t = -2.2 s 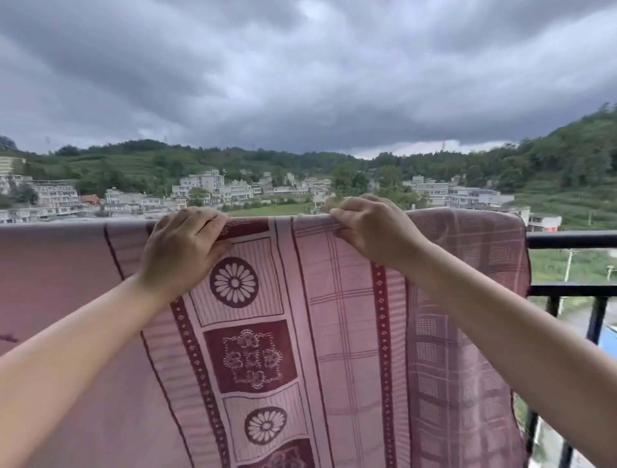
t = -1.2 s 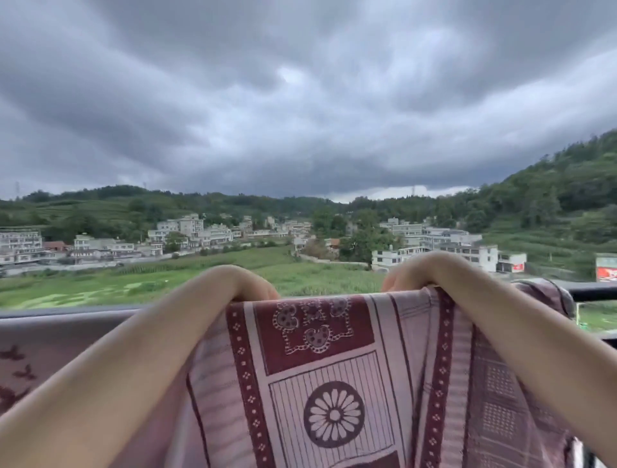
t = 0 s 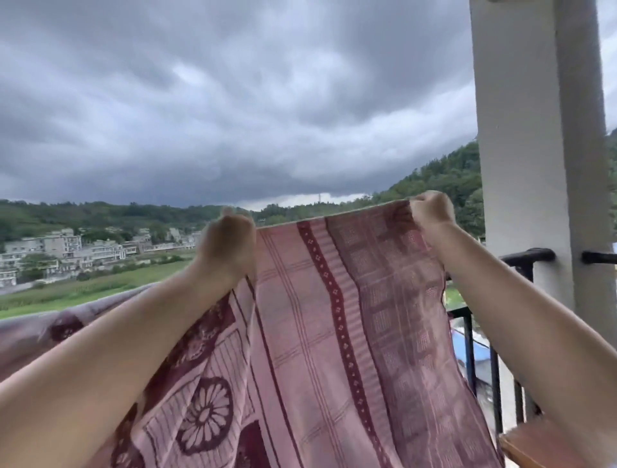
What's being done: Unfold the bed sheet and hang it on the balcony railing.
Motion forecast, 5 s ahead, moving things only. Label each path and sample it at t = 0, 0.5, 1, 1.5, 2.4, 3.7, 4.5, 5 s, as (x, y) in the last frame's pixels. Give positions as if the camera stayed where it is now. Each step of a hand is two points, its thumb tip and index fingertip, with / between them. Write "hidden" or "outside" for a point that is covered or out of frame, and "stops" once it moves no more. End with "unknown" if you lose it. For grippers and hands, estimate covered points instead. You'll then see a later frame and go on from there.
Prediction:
pink patterned bed sheet: (299, 347) (271, 392) (167, 467) outside outside hidden hidden hidden
left hand: (235, 230)/(237, 222) (251, 289)/(244, 301) (121, 309)/(90, 355) outside outside unknown
right hand: (410, 202)/(409, 204) (308, 276)/(326, 294) (219, 306)/(204, 301) outside outside unknown

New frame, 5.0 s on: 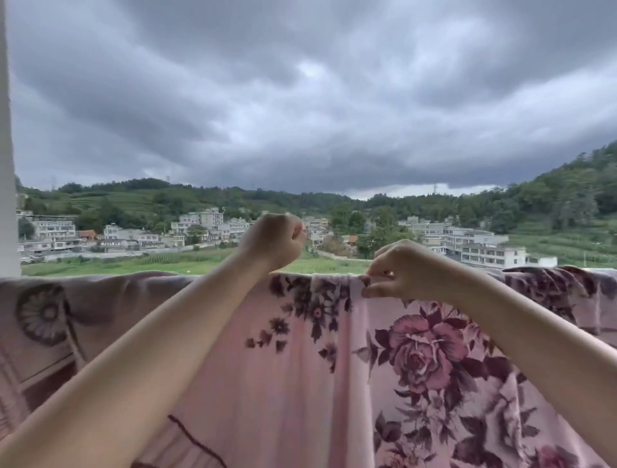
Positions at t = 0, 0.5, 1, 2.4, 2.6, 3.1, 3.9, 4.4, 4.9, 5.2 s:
pink patterned bed sheet: (318, 371) (163, 402) (152, 326) outside outside (37, 339) outside outside outside outside
left hand: (300, 227)/(294, 239) (96, 300)/(110, 293) (100, 182)/(109, 169) outside outside outside/(24, 258) outside outside outside outside
right hand: (360, 293)/(376, 288) (256, 310)/(258, 275) (260, 186)/(264, 193) outside (3, 242)/(8, 247) (62, 268)/(78, 273) outside outside outside outside

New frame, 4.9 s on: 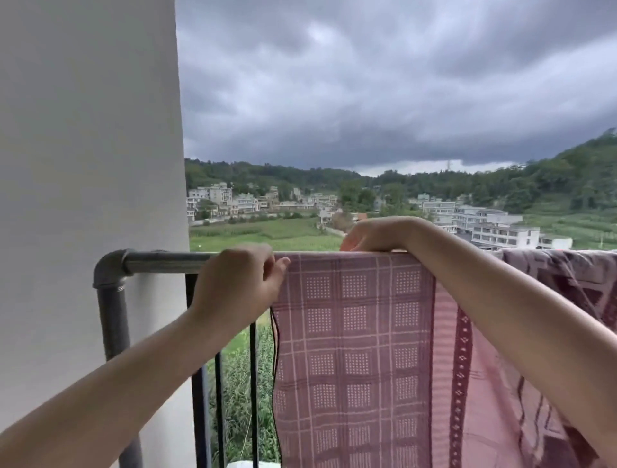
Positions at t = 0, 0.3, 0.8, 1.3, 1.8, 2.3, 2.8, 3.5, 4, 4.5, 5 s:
pink patterned bed sheet: (424, 362) (433, 396) (352, 330) (314, 332) (318, 356) (289, 342) (269, 339) (574, 362) stops
left hand: (286, 255)/(270, 269) (283, 275)/(283, 286) (193, 166)/(192, 174) (187, 210)/(186, 219) (141, 281)/(135, 278) (97, 181)/(111, 173) (114, 229)/(127, 233) (521, 362)/(533, 318) outside outside outside
right hand: (340, 259)/(342, 262) (336, 258)/(331, 246) (286, 175)/(285, 181) (237, 251)/(243, 259) (221, 257)/(222, 251) (217, 196)/(202, 194) (166, 214)/(178, 225) outside outside outside outside

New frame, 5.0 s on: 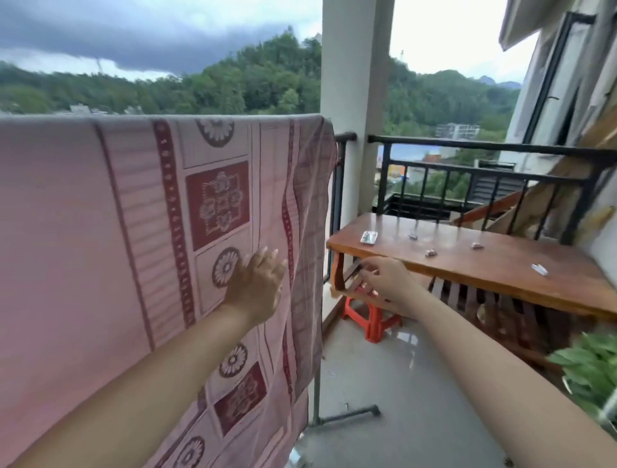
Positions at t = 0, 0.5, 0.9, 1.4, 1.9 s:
pink patterned bed sheet: (164, 275) (234, 217) (284, 200) (307, 221) (313, 226)
left hand: (277, 280)/(282, 252) (308, 246)/(291, 227) (319, 197)/(308, 192) (333, 214)/(329, 201) (360, 235)/(351, 235)
right hand: (362, 269)/(359, 267) (321, 197)/(319, 197) (333, 155)/(334, 156) (345, 166)/(350, 174) (367, 223)/(361, 220)

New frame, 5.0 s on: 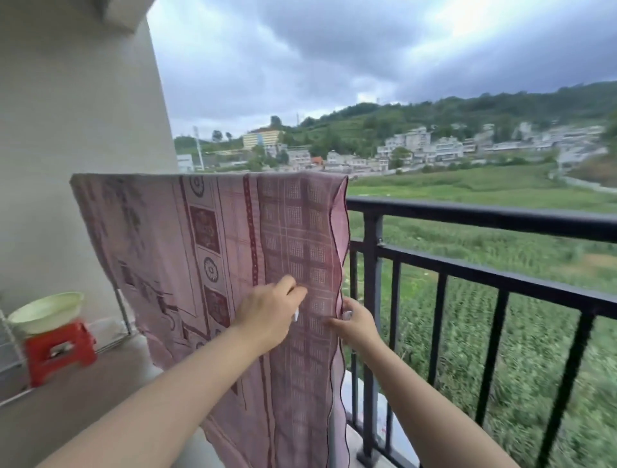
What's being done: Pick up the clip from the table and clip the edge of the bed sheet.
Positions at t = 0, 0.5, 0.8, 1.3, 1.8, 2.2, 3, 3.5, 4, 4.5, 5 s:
pink patterned bed sheet: (227, 280) (265, 267) (265, 257) (262, 259) (256, 255) (255, 259) (252, 278) (266, 295) (276, 305) (283, 354) (294, 351)
pale blue plastic clip: (346, 315) (362, 330) (375, 338) (373, 341) (360, 325) (344, 323) (348, 327) stops
pale blue plastic clip: (295, 314) (347, 307) (337, 304) (336, 309) (336, 309) (335, 329) (334, 374) (378, 438) (395, 460) outside (357, 462)
left hand: (272, 333)/(293, 308) (340, 292)/(345, 295) (330, 289)/(335, 295) (299, 306)/(317, 310) (305, 304)/(321, 309) (314, 306)/(329, 310) (327, 366)/(334, 362) (327, 418)/(334, 433) (335, 417)/(335, 417) (304, 440)/(318, 441) (339, 429)/(331, 435)
right hand: (317, 318)/(325, 303) (340, 323)/(350, 328) (360, 319)/(357, 310) (371, 325)/(373, 319) (365, 330)/(372, 321) (345, 327)/(355, 323) (363, 384)/(354, 378) (385, 455)/(383, 452) outside outside outside

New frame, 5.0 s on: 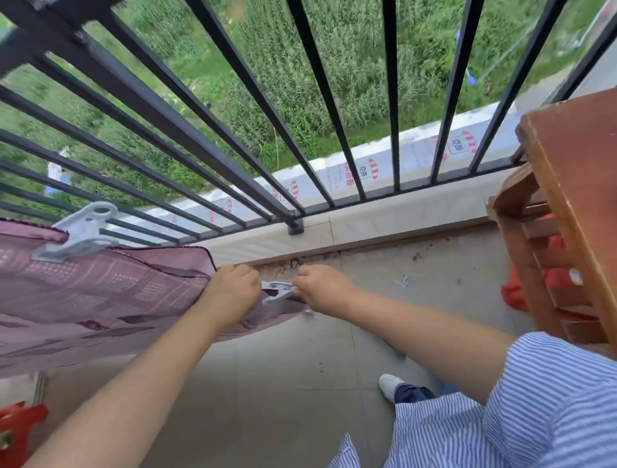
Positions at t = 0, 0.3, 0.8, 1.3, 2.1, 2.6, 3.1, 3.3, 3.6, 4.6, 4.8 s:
pink patterned bed sheet: (106, 299) (99, 298) (87, 326) stops
left hand: (242, 291)/(242, 300) (250, 288)/(246, 299) (329, 310)/(341, 274) outside outside outside outside outside outside outside outside
right hand: (304, 305)/(314, 300) (286, 289)/(286, 275) (377, 311)/(389, 279) outside outside outside outside outside outside outside outside

